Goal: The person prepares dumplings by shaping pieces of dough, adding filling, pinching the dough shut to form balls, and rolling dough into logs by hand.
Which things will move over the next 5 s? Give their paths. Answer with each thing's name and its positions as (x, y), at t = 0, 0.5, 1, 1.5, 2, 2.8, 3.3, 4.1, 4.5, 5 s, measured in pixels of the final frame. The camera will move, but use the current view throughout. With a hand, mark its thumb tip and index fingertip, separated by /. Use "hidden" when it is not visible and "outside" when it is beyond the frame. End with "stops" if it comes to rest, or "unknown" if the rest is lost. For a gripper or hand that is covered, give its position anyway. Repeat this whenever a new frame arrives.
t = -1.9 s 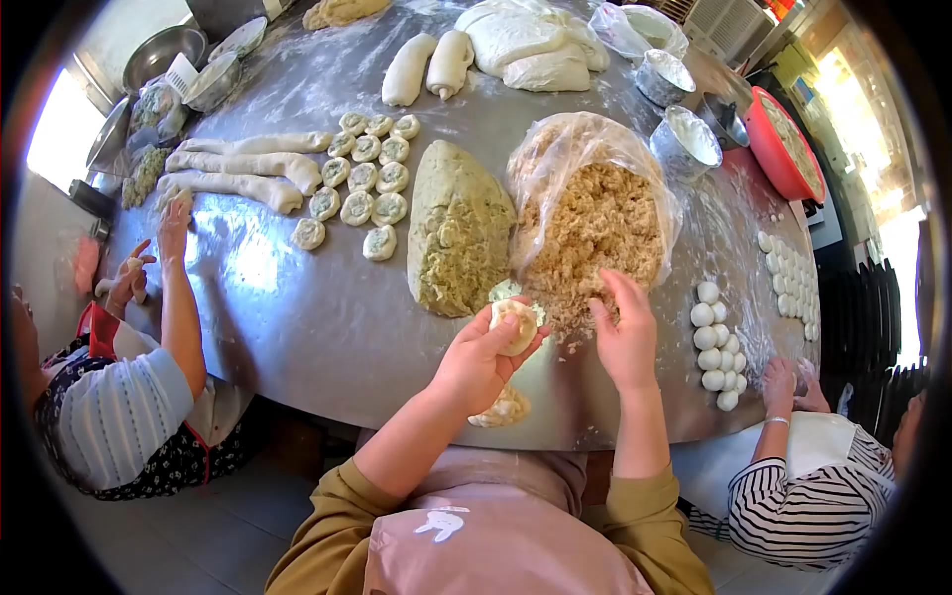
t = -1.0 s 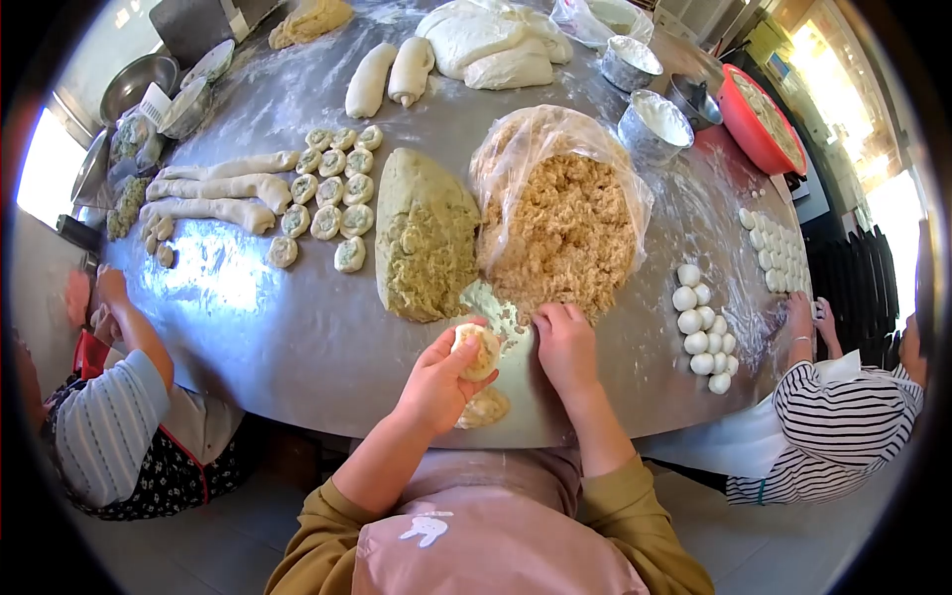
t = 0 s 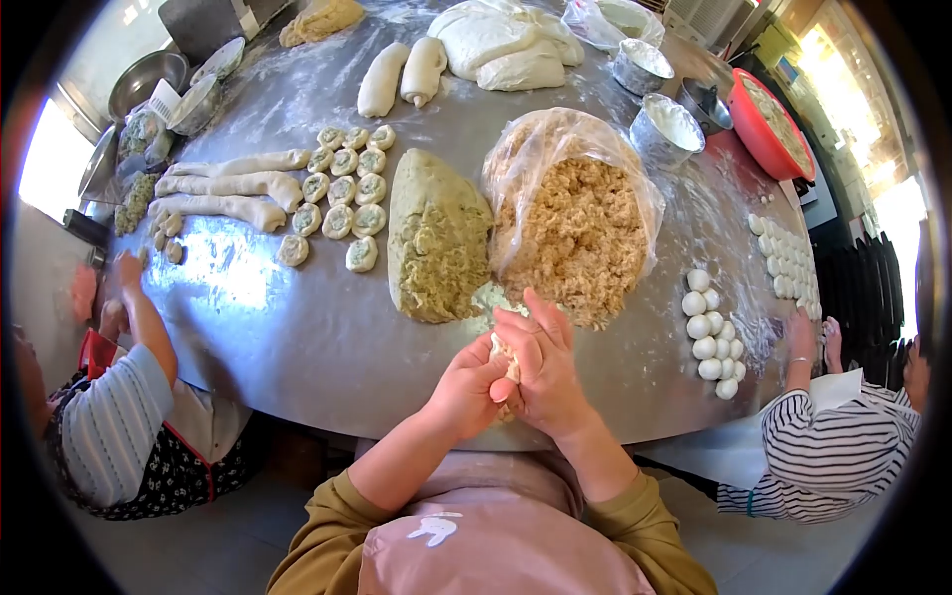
white dough dumpling: (506, 357) (505, 363) (514, 361) hidden hidden (459, 425) (420, 395) (502, 353) (573, 332) (729, 326)
left hand: (508, 354)/(525, 328) (517, 348)/(532, 328) (519, 355)/(533, 332) (552, 451)/(520, 311) (536, 429)/(553, 373) (488, 435)/(495, 424) (386, 325)/(411, 379) (421, 302)/(478, 290) (468, 339)/(499, 300) (447, 365)/(460, 348)
right hand: (485, 382)/(503, 327) (509, 346)/(508, 330) (541, 346)/(529, 302) (511, 363)/(526, 308) (533, 329)/(542, 277) (546, 358)/(554, 349) (496, 400)/(507, 351) (535, 335)/(485, 339) (609, 320)/(579, 325) (734, 307)/(733, 321)

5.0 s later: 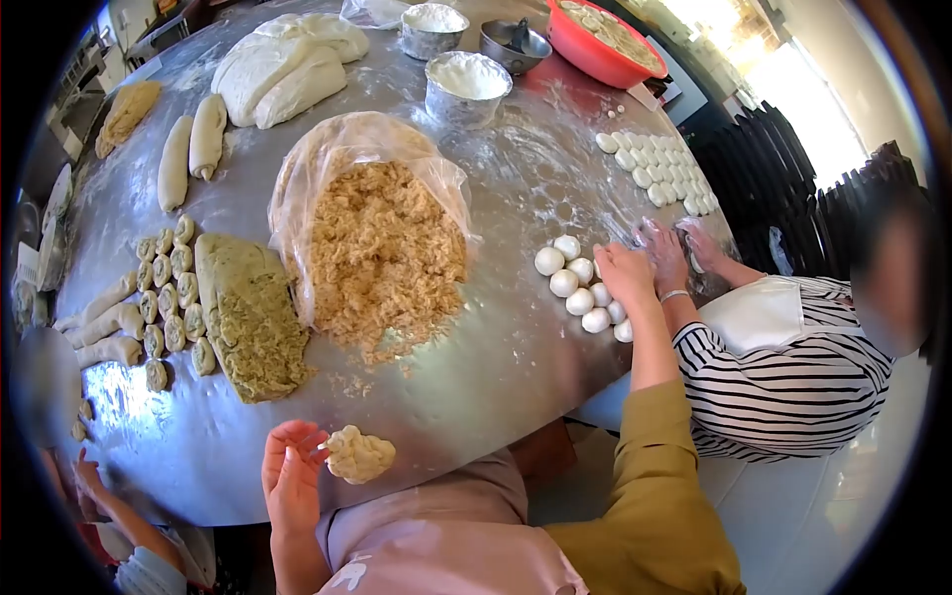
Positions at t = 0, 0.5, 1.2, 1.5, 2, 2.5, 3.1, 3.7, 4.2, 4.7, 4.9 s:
white dough dumpling: (156, 375) (156, 375) (163, 377) (188, 442) (255, 445) (294, 427) (306, 436) (354, 390) (338, 393) (340, 423) (326, 418)
left hand: (286, 448)/(295, 424) (219, 422)/(215, 406) (164, 372)/(156, 381) (175, 436)/(181, 417) (250, 435)/(254, 417) (290, 416)/(297, 396) (301, 429)/(304, 397) (326, 367)/(357, 351) (345, 389)/(350, 363) (341, 407)/(350, 379) (337, 408)/(348, 380)
right hand: (599, 247)/(606, 259) (646, 248)/(619, 240) (313, 416)/(296, 386) (262, 362)/(242, 332) (297, 382)/(296, 368) (309, 428)/(303, 412) (410, 311)/(413, 300) (368, 378)/(366, 364) (355, 398)/(349, 383) (323, 458)/(321, 394) (322, 430)/(314, 400)

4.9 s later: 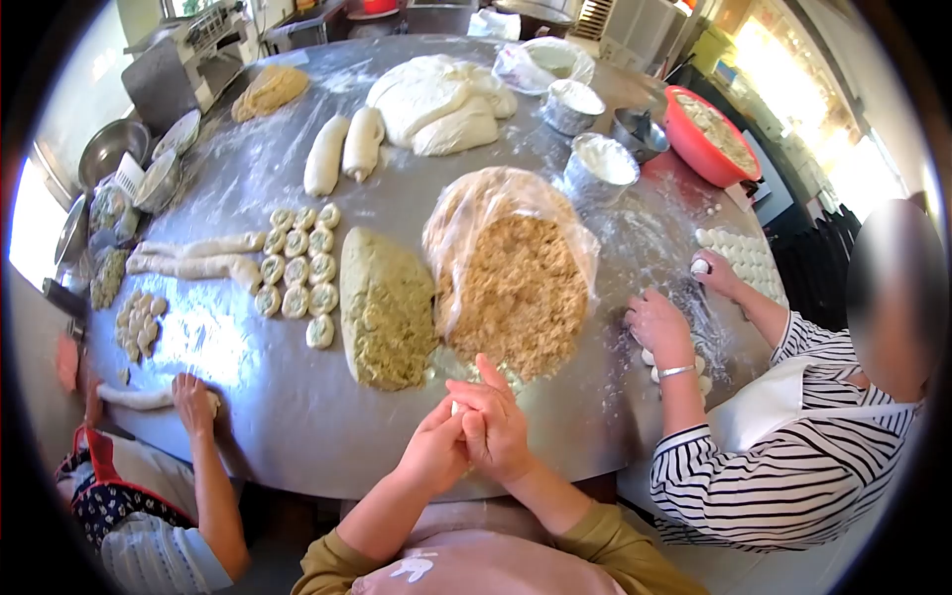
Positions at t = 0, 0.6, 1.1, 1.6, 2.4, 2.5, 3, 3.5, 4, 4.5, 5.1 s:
white dough dumpling: (458, 409) (470, 395) hidden hidden (433, 458) (414, 461) (386, 452) (564, 382) (670, 322) stops
left hand: (465, 405)/(478, 385) (468, 401)/(474, 373) (422, 419)/(436, 347) (522, 500)/(526, 419) (452, 471)/(447, 459) (433, 466)/(435, 456) (334, 397)/(365, 447) (392, 436)/(444, 435) (394, 400)/(420, 380) (385, 417)/(401, 406) (314, 328)/(292, 325)
right hand: (462, 414)/(457, 390) (506, 367)/(477, 344) (477, 392)/(472, 374) (466, 377)/(487, 334) (471, 424)/(475, 418) (479, 421)/(482, 409) (450, 449)/(454, 403) (418, 449)/(419, 415) (662, 316)/(676, 312) (696, 287)/(691, 292) (492, 415)/(492, 395)

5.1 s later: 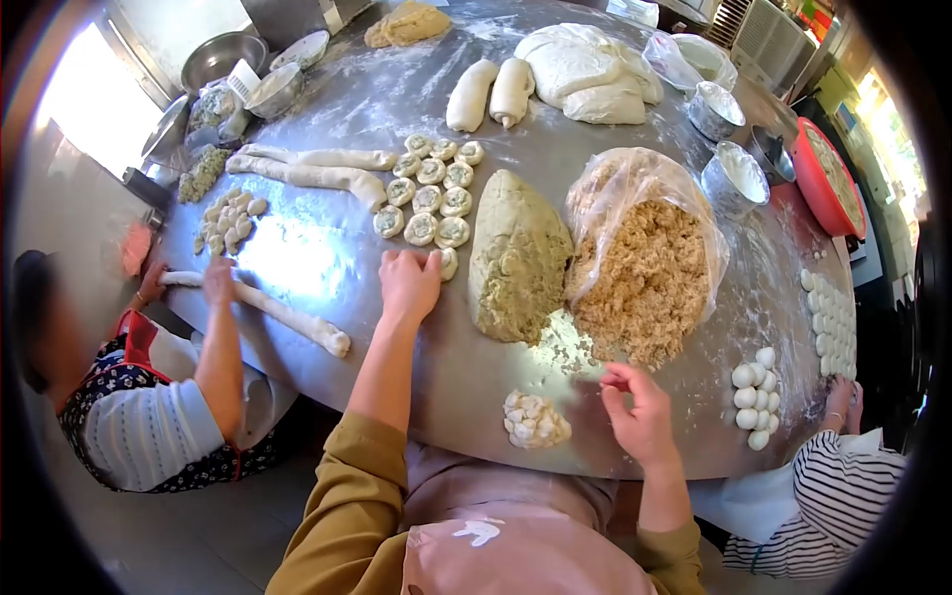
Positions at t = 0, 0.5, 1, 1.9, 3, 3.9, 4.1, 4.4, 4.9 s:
white dough dumpling: (445, 263) (424, 318) (492, 346) (561, 377) (583, 355) (582, 387) (579, 371) (602, 368) hidden
left hand: (436, 260)/(411, 252) (422, 306)/(432, 293) (496, 334)/(503, 319) (564, 368)/(570, 347) (582, 359)/(590, 343) (590, 373)/(604, 356) (583, 373)/(599, 351) (595, 375)/(605, 343) (572, 411)/(573, 323)
right hand: (605, 391)/(611, 371) (515, 291)/(504, 259) (556, 327)/(554, 320) (632, 352)/(640, 342) (596, 371)/(603, 356) (596, 382)/(585, 358) (593, 369)/(590, 351) (640, 351)/(623, 317) (603, 361)/(592, 364)

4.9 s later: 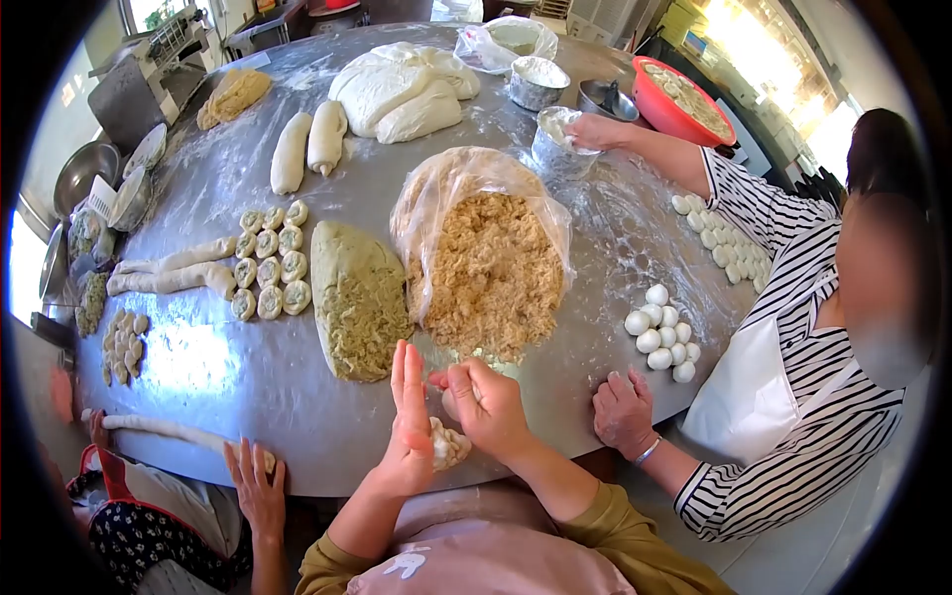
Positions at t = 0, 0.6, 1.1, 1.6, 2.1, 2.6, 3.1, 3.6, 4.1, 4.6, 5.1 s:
white dough dumpling: hidden hidden (427, 429) (375, 461) (375, 424) (395, 438) (412, 436) (455, 420) (659, 289) (644, 284) (638, 292)
left hand: (412, 437)/(408, 349) (495, 463)/(476, 394) (439, 435)/(433, 416) (388, 441)/(401, 432) (303, 396)/(353, 417) (355, 424)/(398, 417) (385, 430)/(422, 402) (399, 433)/(421, 359) (350, 429)/(366, 411) (368, 436)/(379, 419) (296, 368)/(284, 355)
right hand: (446, 375)/(442, 379) (432, 369)/(449, 323) (416, 440)/(418, 423) (441, 432)/(436, 423) (385, 444)/(389, 395) (391, 439)/(384, 400) (427, 418)/(394, 421) (477, 390)/(440, 407) (667, 272)/(665, 280) (636, 280)/(648, 284) (626, 276)/(636, 256)

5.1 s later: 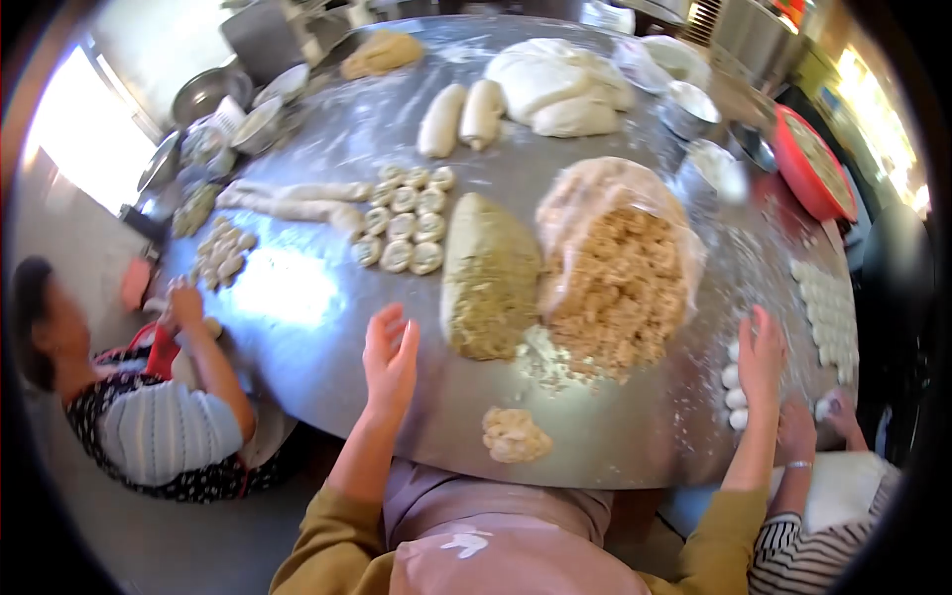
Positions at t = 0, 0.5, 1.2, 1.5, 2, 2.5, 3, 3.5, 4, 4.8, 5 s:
white dough dumpling: (366, 251) (372, 250) (427, 392) (498, 388) (506, 394) (458, 397) (508, 403) (551, 400) (552, 376) (552, 388) (553, 376)
left hand: (411, 326)/(401, 310) (379, 251)/(359, 248) (425, 379)/(439, 367) (491, 373)/(508, 361) (511, 387)/(525, 372) (469, 389)/(472, 372) (506, 391)/(519, 371) (554, 387)/(567, 380) (558, 366)/(568, 356) (558, 373)/(576, 353) (557, 375)/(575, 355)
right hand: (740, 328)/(752, 310) (559, 386)/(570, 349) (512, 368)/(516, 352) (530, 385)/(529, 372) (524, 403)/(528, 386) (467, 315)/(470, 287) (610, 368)/(618, 349) (620, 358)/(616, 350) (571, 383)/(572, 370) (565, 370)/(566, 351) (571, 368)/(572, 347)

